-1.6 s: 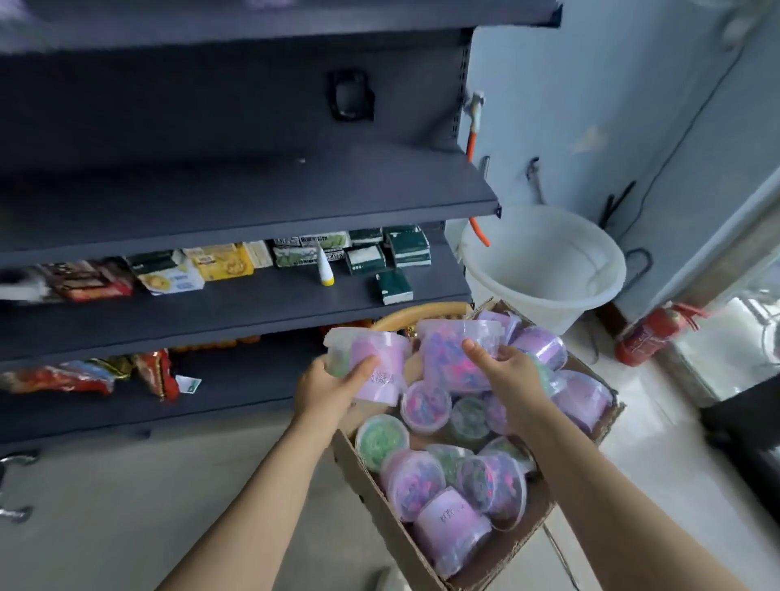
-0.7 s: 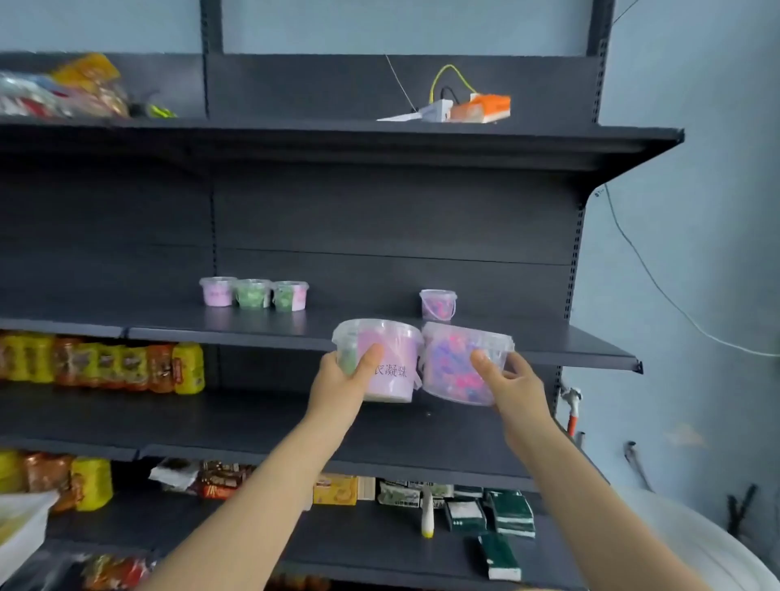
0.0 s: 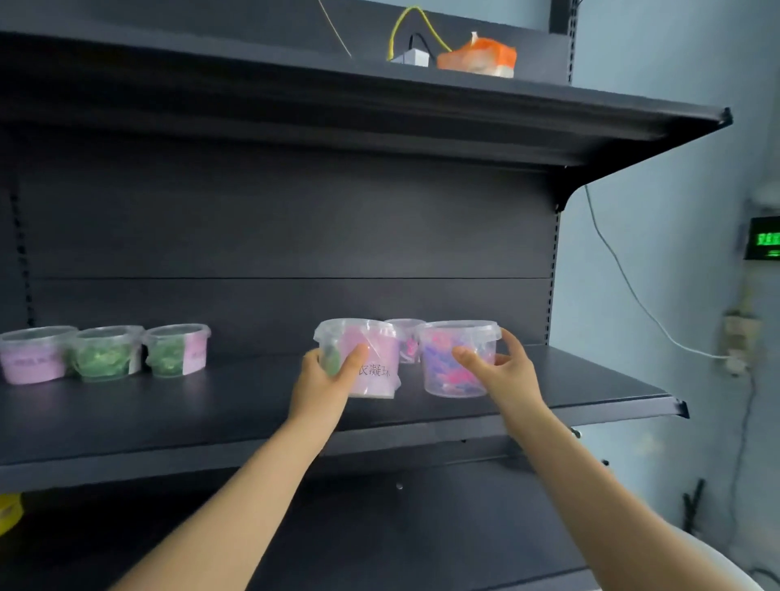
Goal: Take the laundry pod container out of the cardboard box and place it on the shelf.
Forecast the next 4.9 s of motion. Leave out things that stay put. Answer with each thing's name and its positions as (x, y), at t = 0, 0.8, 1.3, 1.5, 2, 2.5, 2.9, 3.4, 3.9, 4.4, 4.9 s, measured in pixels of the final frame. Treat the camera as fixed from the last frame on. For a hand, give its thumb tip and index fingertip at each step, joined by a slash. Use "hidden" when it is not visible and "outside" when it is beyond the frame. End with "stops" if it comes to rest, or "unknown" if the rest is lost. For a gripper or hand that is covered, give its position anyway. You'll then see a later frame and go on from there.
green pod tub with pink label: (358, 356) (374, 317) (357, 325) (342, 324) (265, 329) (244, 345) stops
pink and blue pod tub: (458, 357) (457, 342) (456, 341) stops
left hand: (359, 342)/(334, 346) (375, 310)/(355, 310) (357, 319)/(340, 320) (341, 316)/(325, 319) (266, 321)/(246, 321) (250, 345)/(231, 347) (246, 350)/(230, 351) (221, 367)/(219, 359) (166, 353)/(156, 340) unknown
right hand: (455, 347)/(493, 325) (447, 332)/(475, 327) (448, 348)/(467, 342) (442, 347)/(454, 352) (295, 326)/(305, 326) (247, 331)/(264, 330) (248, 335)/(265, 330) (282, 366)/(298, 349) (361, 409)/(384, 380) outside unknown

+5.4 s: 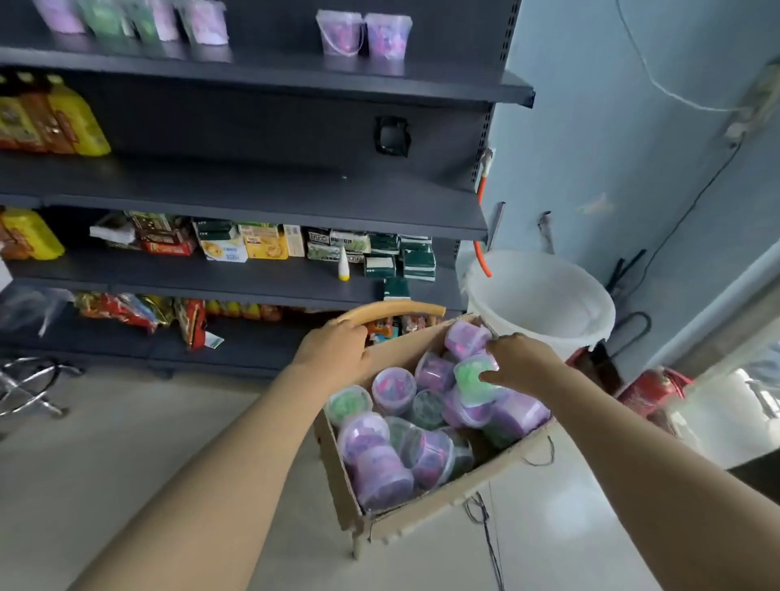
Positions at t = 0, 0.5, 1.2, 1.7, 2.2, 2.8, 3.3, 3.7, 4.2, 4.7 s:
green pod tub: (477, 378) (477, 378) (475, 380) (442, 420) (446, 427) (438, 413) (438, 411) (446, 413) (457, 374) (376, 221)
pink and blue pod tub: (383, 476) (383, 476) (383, 476) (383, 476) (387, 478) (390, 483) (397, 477) (391, 435) (382, 383) (222, 206)
left hand: (370, 342)/(360, 334) (409, 378)/(401, 383) (386, 432)/(386, 443) (361, 422)/(357, 422) (392, 460)/(366, 456) (408, 450)/(363, 456) (401, 453)/(377, 454) (391, 421)/(382, 425) (382, 375)/(373, 376) (206, 197)/(198, 210)
right hand: (478, 370)/(489, 351) (493, 381)/(502, 381) (461, 375)/(488, 360) (445, 390)/(458, 420) (456, 396)/(468, 419) (437, 426)/(459, 409) (431, 422)/(458, 409) (444, 424)/(451, 425) (456, 382)/(459, 387) (372, 239)/(394, 231)

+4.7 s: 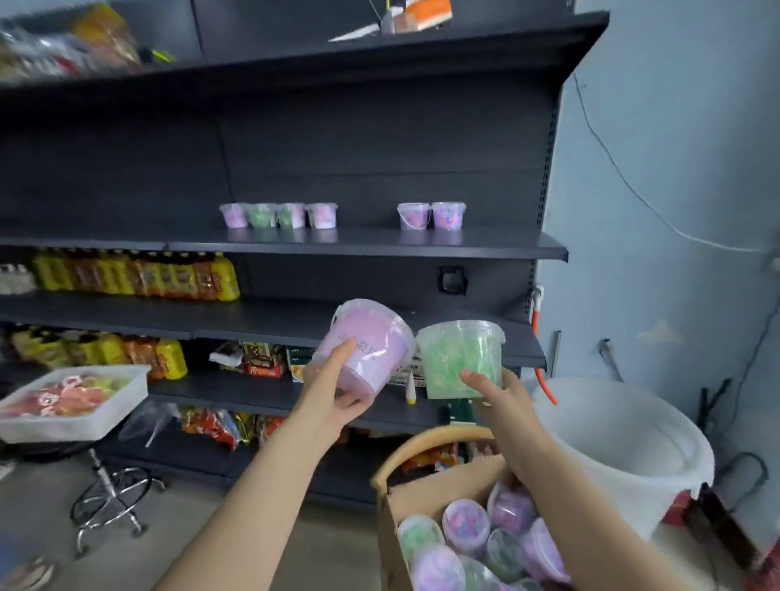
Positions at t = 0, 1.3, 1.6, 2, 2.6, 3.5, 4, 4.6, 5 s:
green pod tub: (461, 358) (244, 196) (229, 199) (218, 211) (217, 220) stops
pink and blue pod tub: (364, 349) (192, 201) (184, 206) (172, 198) (175, 200) (207, 197) (318, 203) (454, 206) (483, 215)
left hand: (358, 344)/(344, 350) (190, 202)/(189, 208) (182, 206)/(181, 211) (170, 200)/(171, 204) (174, 201)/(178, 208) (201, 198)/(210, 203) (310, 199)/(315, 203) (451, 204)/(449, 206) (481, 216)/(473, 216)
right hand: (458, 370)/(469, 363) (237, 202)/(252, 201) (222, 204)/(234, 202) (209, 214)/(229, 214) (207, 230)/(229, 219) (220, 201)/(224, 204) (314, 204)/(323, 208) (449, 206)/(457, 209) (478, 218)/(490, 219)

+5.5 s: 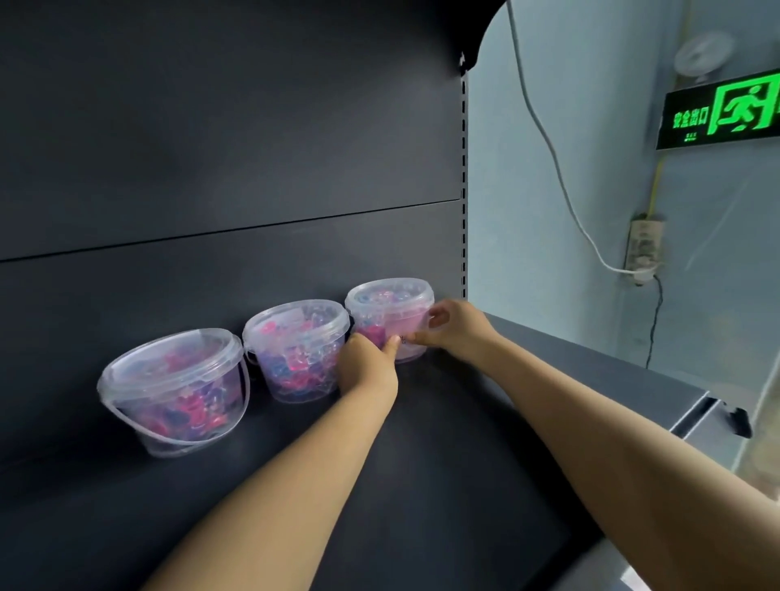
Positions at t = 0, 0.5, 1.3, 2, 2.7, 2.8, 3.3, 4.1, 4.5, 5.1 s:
left hand: (390, 334)/(366, 347) (399, 380)/(371, 368) unknown
right hand: (400, 337)/(422, 321) (429, 377)/(444, 341) unknown

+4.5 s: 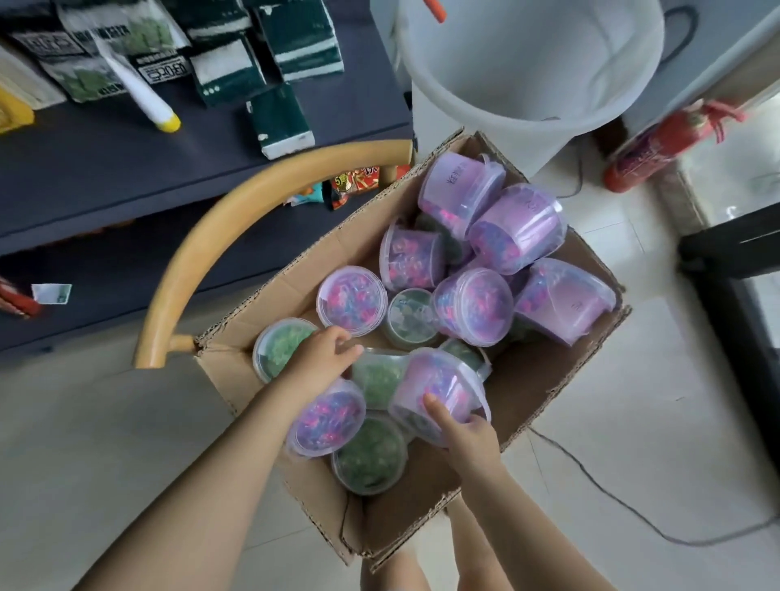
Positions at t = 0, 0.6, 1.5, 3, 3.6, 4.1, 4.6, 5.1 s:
pink and blue pod tub: (439, 396) (547, 353) (543, 348) hidden hidden hidden hidden hidden
pink and blue pod tub: (473, 305) (474, 309) (445, 345) hidden hidden hidden hidden hidden
left hand: (360, 345)/(349, 334) (479, 336)/(462, 276) (455, 302)/(434, 312) unknown
right hand: (422, 392)/(435, 414) (541, 374)/(530, 370) (552, 370)/(522, 362) unknown

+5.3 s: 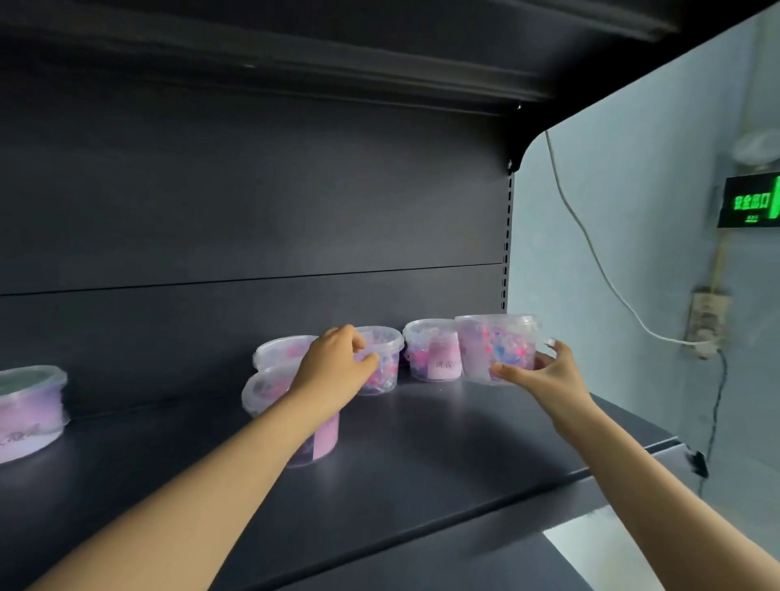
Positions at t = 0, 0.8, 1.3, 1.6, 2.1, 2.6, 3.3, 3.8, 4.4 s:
left hand: (369, 353)/(362, 350) (498, 349)/(485, 361) (485, 352)/(472, 364) (491, 361)/(477, 369) (478, 361)/(465, 366) (400, 485)/(353, 418) unknown
right hand: (490, 368)/(536, 335) (510, 355)/(527, 342) (490, 363)/(515, 361) (504, 367)/(528, 358) (555, 398)/(560, 362) outside/(771, 366) unknown

